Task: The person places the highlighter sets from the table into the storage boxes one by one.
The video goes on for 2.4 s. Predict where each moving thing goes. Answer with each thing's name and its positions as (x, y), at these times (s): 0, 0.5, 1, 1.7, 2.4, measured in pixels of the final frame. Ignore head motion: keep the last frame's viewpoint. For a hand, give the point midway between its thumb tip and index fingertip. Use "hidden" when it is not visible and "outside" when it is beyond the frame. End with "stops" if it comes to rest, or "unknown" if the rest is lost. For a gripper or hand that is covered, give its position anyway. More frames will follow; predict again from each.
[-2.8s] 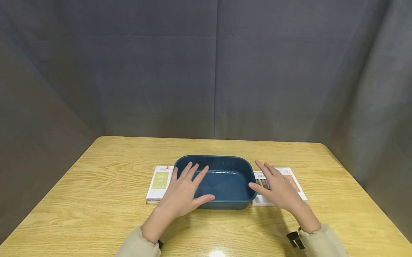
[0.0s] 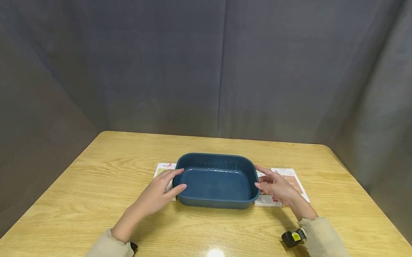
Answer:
left hand: (188, 175) (172, 171) (164, 169) (158, 170) (159, 175)

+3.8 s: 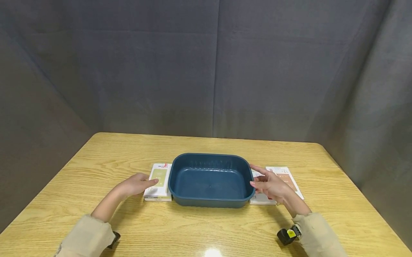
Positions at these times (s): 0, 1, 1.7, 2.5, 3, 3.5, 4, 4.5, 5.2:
white and green highlighter box: (159, 181) (159, 180) (159, 179) (159, 178) (159, 178) (158, 175) (156, 171) (153, 163) (159, 152)
left hand: (158, 177) (155, 172) (153, 176) (156, 170) (157, 169) (157, 167) (154, 163) (149, 156) (151, 150)

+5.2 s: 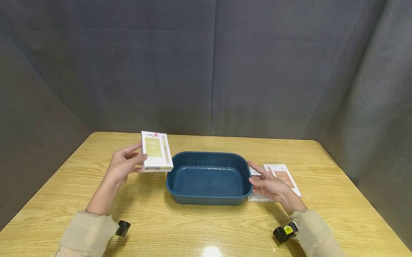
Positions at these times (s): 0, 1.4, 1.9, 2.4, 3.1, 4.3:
white and green highlighter box: (156, 151) (180, 162) (182, 165) (184, 167) (188, 170) (190, 173)
left hand: (149, 148) (174, 157) (177, 159) (181, 160) (185, 164) (189, 166)

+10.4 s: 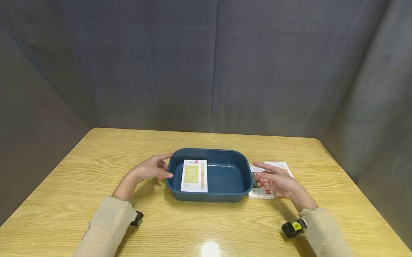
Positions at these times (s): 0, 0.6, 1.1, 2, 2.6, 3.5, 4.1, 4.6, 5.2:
right hand: (253, 166) (261, 168) (266, 167) (276, 167) (281, 168) (291, 170) stops

